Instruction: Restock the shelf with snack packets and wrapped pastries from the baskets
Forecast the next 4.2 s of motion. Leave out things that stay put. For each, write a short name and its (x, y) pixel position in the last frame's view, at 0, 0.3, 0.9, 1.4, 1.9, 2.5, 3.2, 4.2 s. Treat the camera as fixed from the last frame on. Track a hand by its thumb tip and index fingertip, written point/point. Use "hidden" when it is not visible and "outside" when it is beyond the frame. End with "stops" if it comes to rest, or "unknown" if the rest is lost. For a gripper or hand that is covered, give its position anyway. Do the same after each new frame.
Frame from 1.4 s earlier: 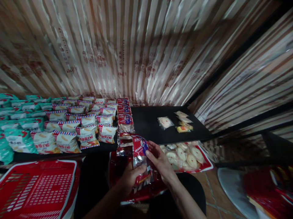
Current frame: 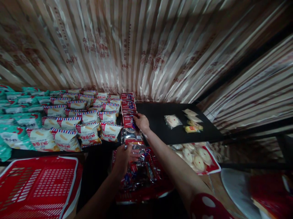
red and silver snack packet: (131, 128) (130, 129) (134, 131) (155, 124) (150, 123) (131, 127) (130, 128) (131, 136)
right hand: (134, 117)/(135, 116) (133, 118)/(138, 111) (145, 127)/(145, 125) (156, 130)/(156, 128) (153, 129)/(152, 128) (137, 117)/(138, 117) (132, 121)/(134, 116) (149, 170)/(147, 169)

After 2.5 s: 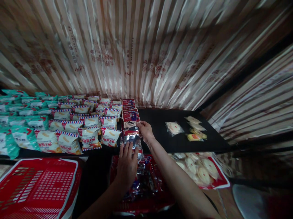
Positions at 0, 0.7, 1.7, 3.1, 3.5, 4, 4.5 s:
red and silver snack packet: (131, 133) (129, 133) (133, 143) stops
red and silver snack packet: hidden hidden (141, 182) (141, 183) (143, 188) (157, 198) (175, 178)
left hand: (136, 158)/(138, 148) (136, 157)/(138, 148) (134, 188)/(138, 185) (132, 190)/(134, 183) (138, 196)/(140, 188) (147, 192)/(147, 194) (158, 179)/(163, 173)
right hand: (137, 122)/(138, 123) (132, 126)/(134, 122) (148, 179)/(147, 177) (147, 181)/(144, 181) (155, 189)/(150, 191) (171, 203)/(163, 188) (194, 184)/(186, 178)

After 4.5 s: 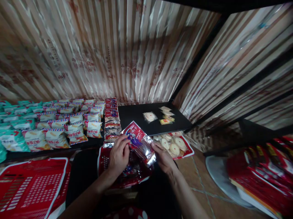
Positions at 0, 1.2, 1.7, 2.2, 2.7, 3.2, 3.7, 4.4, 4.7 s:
red and silver snack packet: (140, 144) (133, 134) (135, 142) (125, 126) (114, 104) (111, 102) stops
left hand: (126, 145)/(131, 141) (132, 136)/(132, 138) (133, 144)/(135, 146) (121, 131)/(121, 128) (116, 114)/(118, 109) (117, 113)/(117, 108) stops
right hand: (151, 144)/(149, 144) (138, 143)/(138, 138) (137, 134)/(138, 136) (125, 123)/(128, 123) (116, 102)/(117, 103) (115, 103)/(116, 101) (113, 104)/(113, 103) stops

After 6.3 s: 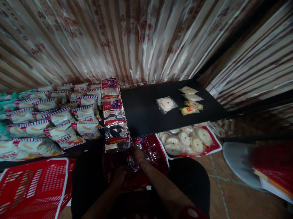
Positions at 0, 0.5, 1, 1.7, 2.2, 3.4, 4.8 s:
red and silver snack packet: (131, 162) (137, 164) (139, 166) (154, 181) (161, 181) (120, 107) (112, 100)
left hand: (129, 173)/(131, 171) (127, 171)/(128, 168) (135, 177)/(132, 175) outside/(147, 197) outside/(144, 179) (119, 124)/(117, 124) (113, 110)/(114, 111)
right hand: (133, 155)/(129, 154) (146, 157)/(144, 161) (149, 155)/(143, 150) (179, 188)/(167, 173) (174, 191)/(163, 171) (120, 94)/(123, 96) (117, 93)/(118, 90)

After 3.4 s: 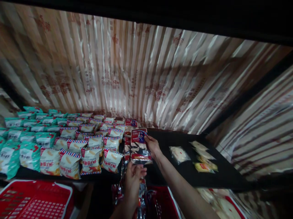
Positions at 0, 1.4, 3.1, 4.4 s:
red and silver snack packet: (141, 146) (132, 137) (132, 132) (132, 132)
red and silver snack packet: hidden hidden (145, 218) outside
left hand: (141, 163)/(137, 163) (134, 148)/(136, 149) outside unknown
right hand: (143, 136)/(144, 138) (137, 133)/(137, 130) (150, 216)/(151, 212) outside

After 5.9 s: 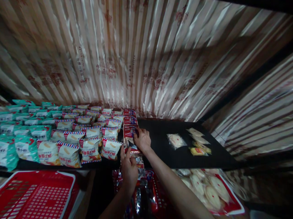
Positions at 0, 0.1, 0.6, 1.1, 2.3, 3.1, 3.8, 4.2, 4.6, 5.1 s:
red and silver snack packet: hidden hidden hidden hidden (147, 196) (144, 203) (174, 215) outside outside (154, 187)
left hand: (130, 156)/(131, 148) (130, 156)/(130, 147) (130, 154)/(130, 146) (131, 157)/(133, 148) (141, 218)/(144, 213) (137, 217)/outside (153, 202)/(164, 218) (168, 215)/outside outside/(168, 218) (155, 206)/(155, 196)
right hand: (136, 133)/(136, 129) (135, 134)/(135, 129) (133, 133)/(135, 129) (129, 134)/(130, 127) (158, 181)/(155, 181) (149, 198)/(147, 197) outside outside (177, 211)/(169, 202) (162, 167)/(160, 166)

